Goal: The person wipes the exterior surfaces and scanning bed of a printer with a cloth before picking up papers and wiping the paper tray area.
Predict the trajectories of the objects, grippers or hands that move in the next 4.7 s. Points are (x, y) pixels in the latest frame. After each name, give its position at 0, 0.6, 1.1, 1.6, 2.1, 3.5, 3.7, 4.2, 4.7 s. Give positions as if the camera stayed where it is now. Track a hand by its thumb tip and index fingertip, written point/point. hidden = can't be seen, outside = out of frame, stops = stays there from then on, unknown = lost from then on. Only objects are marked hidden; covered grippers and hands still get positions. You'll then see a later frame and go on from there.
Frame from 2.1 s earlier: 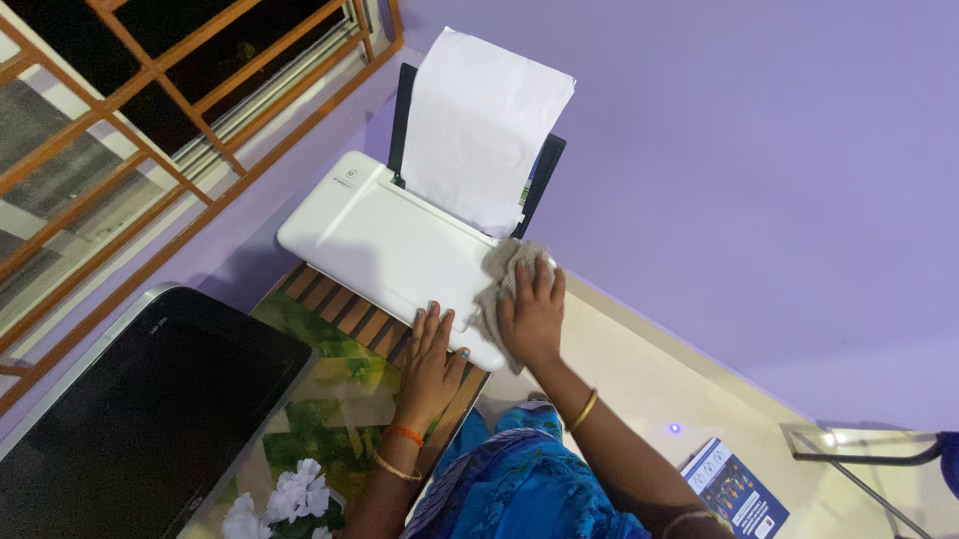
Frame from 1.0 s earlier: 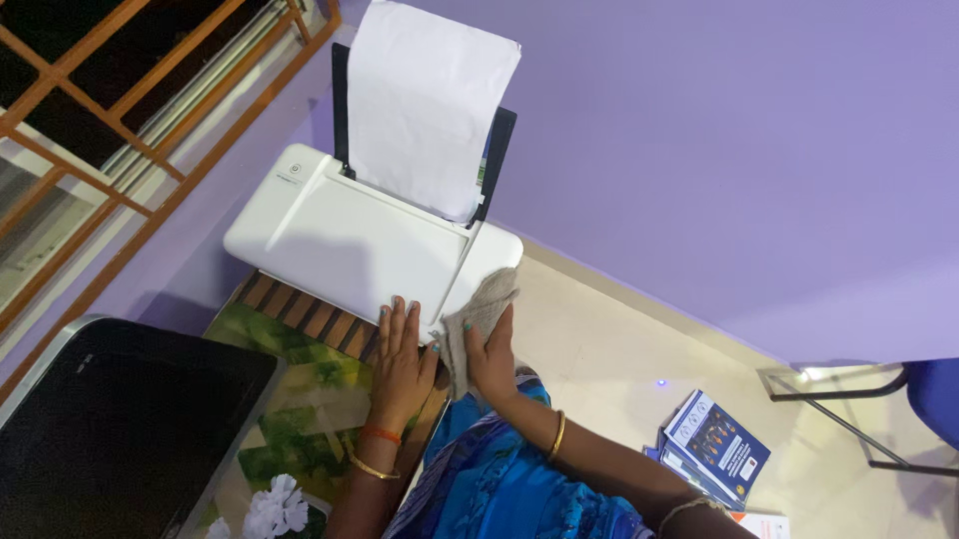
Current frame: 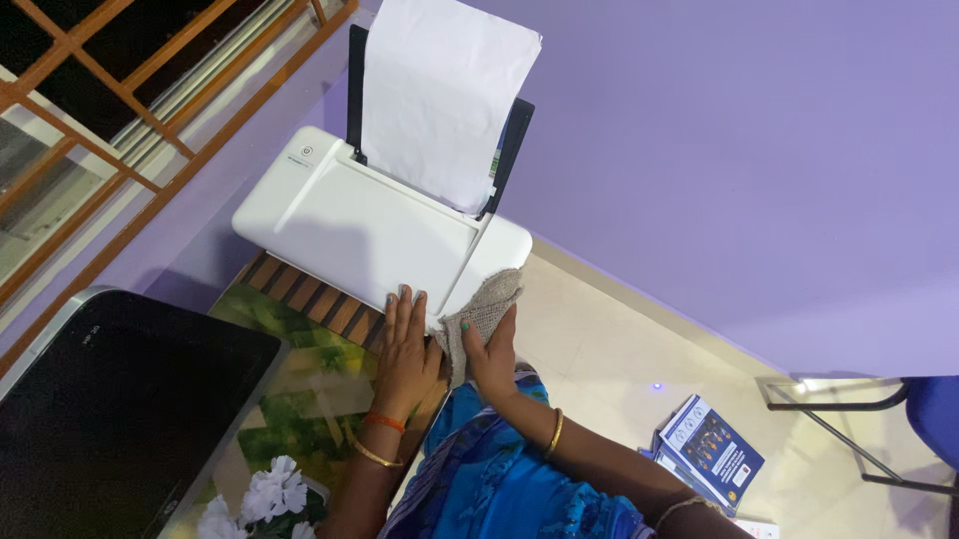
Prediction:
grey cleaning cloth: (478, 316) (501, 267) (462, 292) (434, 272) (437, 302) (361, 232) (362, 238) (344, 225) (344, 232)
left hand: (432, 337)/(419, 293) (439, 334)/(422, 295) (432, 341)/(418, 296) (435, 341)/(413, 300) (429, 350)/(418, 307) (440, 298)/(376, 278) stops
right hand: (467, 326)/(509, 299) (494, 264)/(538, 238) (455, 319)/(470, 273) (425, 286)/(421, 244) (439, 321)/(433, 280) (359, 246)/(338, 208) (360, 260)/(339, 219) (336, 234)/(319, 196) (332, 242)/(313, 205)

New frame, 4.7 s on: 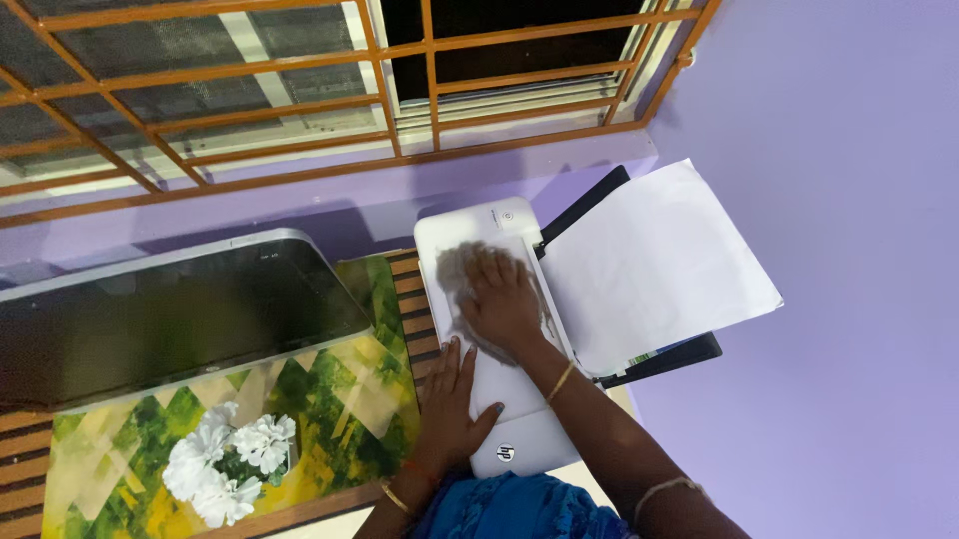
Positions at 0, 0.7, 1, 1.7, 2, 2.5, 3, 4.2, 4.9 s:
grey cleaning cloth: (475, 289) (461, 310) (465, 332) (454, 291) (468, 347) (446, 327) (433, 301) (452, 354) (455, 366)
left hand: (498, 403)/(469, 347) (497, 405)/(459, 347) (497, 406)/(452, 347) (488, 411)/(446, 359) (485, 416)/(431, 366) (487, 419)/(428, 363) (482, 420)/(442, 365) (478, 429)/(430, 370) (477, 448)/(448, 381)
right hand: (461, 290)/(472, 251) (454, 327)/(455, 288) (461, 347)/(451, 306) (447, 298)/(446, 263) (462, 365)/(450, 326) (428, 343)/(423, 309) (424, 315)/(418, 284) (435, 369)/(433, 329) (446, 398)/(442, 346)

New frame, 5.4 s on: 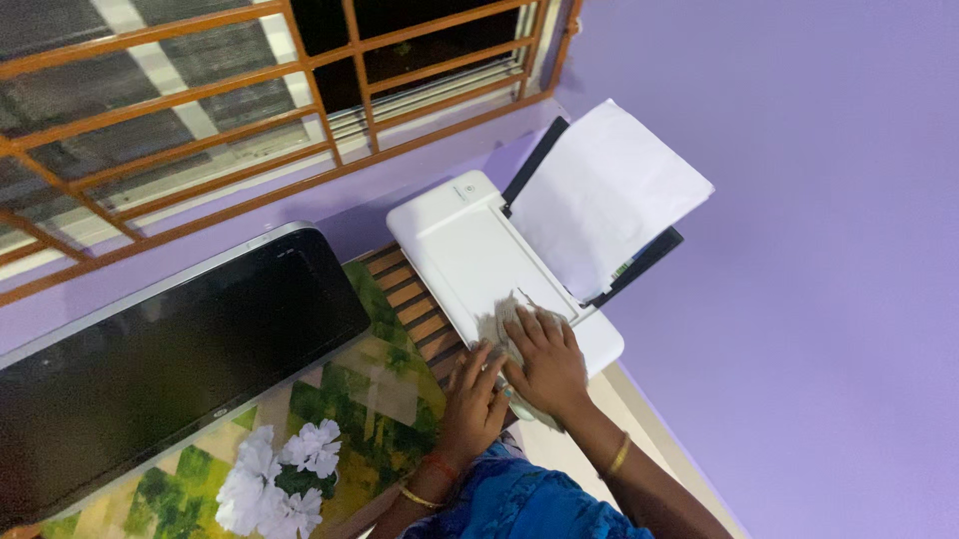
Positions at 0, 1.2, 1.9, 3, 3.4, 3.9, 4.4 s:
grey cleaning cloth: (523, 347) (542, 343) (532, 323) (514, 302) (484, 258) (477, 252) (459, 226)
left hand: (502, 388)/(503, 353) (530, 388)/(518, 346) (535, 367)/(528, 334) (526, 342)/(505, 314) (528, 340)/(502, 308) stops
right hand: (507, 362)/(509, 319) (528, 374)/(547, 330) (523, 352)/(529, 306) (512, 325)/(511, 279) (476, 270)/(478, 234) (475, 260)/(470, 228) (453, 225)/(453, 194)

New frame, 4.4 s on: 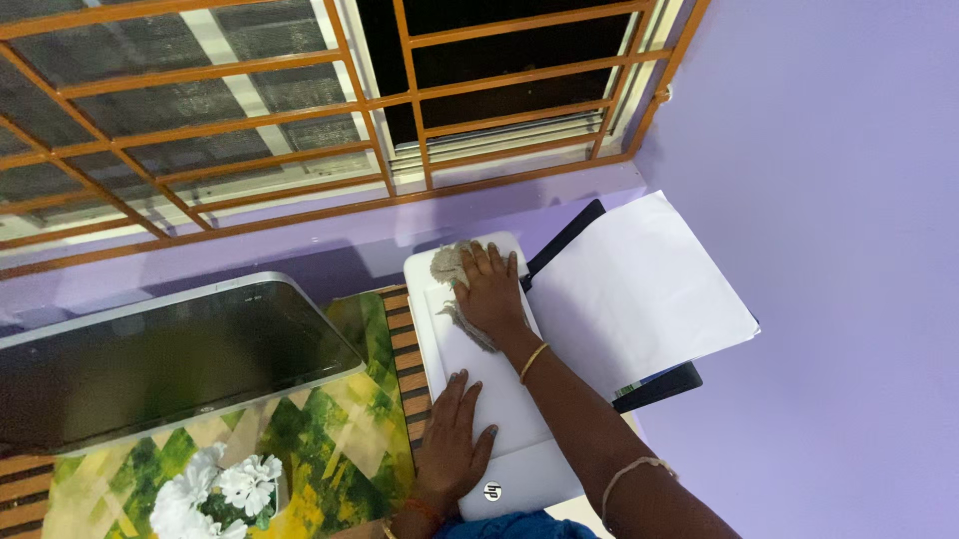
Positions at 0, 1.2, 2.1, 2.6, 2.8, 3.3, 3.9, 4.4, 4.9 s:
grey cleaning cloth: (465, 284) (480, 272) (454, 271) (432, 277) (424, 278) (425, 285) (462, 307) (471, 292) (457, 300)
right hand: (458, 283)/(468, 250) (471, 258)/(491, 232) (438, 256)/(446, 231) (416, 260)/(423, 236) (410, 278)/(410, 246) (409, 275)/(415, 246) (462, 308)/(464, 274) (470, 290)/(474, 256) (451, 304)/(452, 275)

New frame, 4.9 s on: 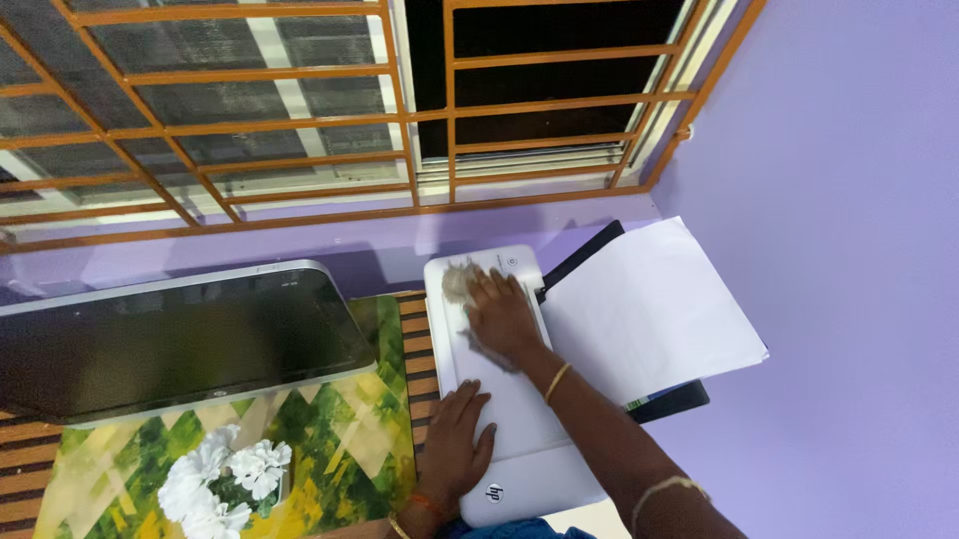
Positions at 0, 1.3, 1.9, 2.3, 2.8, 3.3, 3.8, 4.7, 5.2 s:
grey cleaning cloth: (477, 305) (497, 346) (482, 414) (501, 392) (493, 456) (509, 407) (505, 435) (480, 329) (466, 334)
left hand: (491, 427)/(485, 395) (493, 438)/(477, 391) (494, 452)/(471, 392) (486, 437)/(471, 389) (485, 444)/(472, 391) (484, 441)/(470, 389) stops
right hand: (471, 308)/(473, 281) (488, 346)/(506, 313) (474, 427)/(488, 382) (487, 388)/(518, 356) (487, 465)/(505, 425) (496, 412)/(520, 374) (498, 439)/(519, 400) (475, 327)/(488, 295) (463, 336)/(466, 304)

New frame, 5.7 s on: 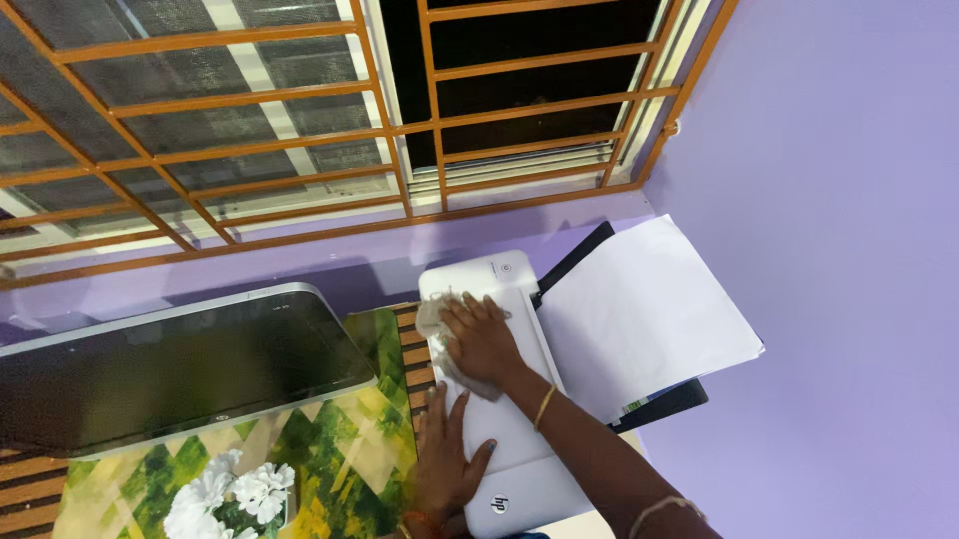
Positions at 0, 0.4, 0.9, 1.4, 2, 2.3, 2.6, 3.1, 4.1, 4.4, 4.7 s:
grey cleaning cloth: (456, 337) (477, 409) (466, 367) (487, 432) (487, 434) (507, 426) (499, 406) (512, 461) (536, 436) (487, 461) (539, 464)
left hand: (492, 443)/(463, 394) (496, 450)/(460, 397) (484, 452)/(462, 414) (487, 467)/(463, 425) (503, 480)/(474, 434) (507, 491)/(486, 442) (505, 502)/(485, 452) (504, 522)/(485, 458) (465, 538)/(470, 468) (462, 532)/(462, 471) (458, 536)/(460, 478)
right hand: (450, 340)/(445, 311) (469, 428)/(458, 386) (460, 368)/(455, 336) (476, 447)/(469, 406) (479, 445)/(471, 407) (501, 435)/(509, 387) (491, 416)/(500, 369) (514, 472)/(518, 430) (529, 431)/(551, 399) (477, 476)/(490, 435) (534, 459)/(553, 423)

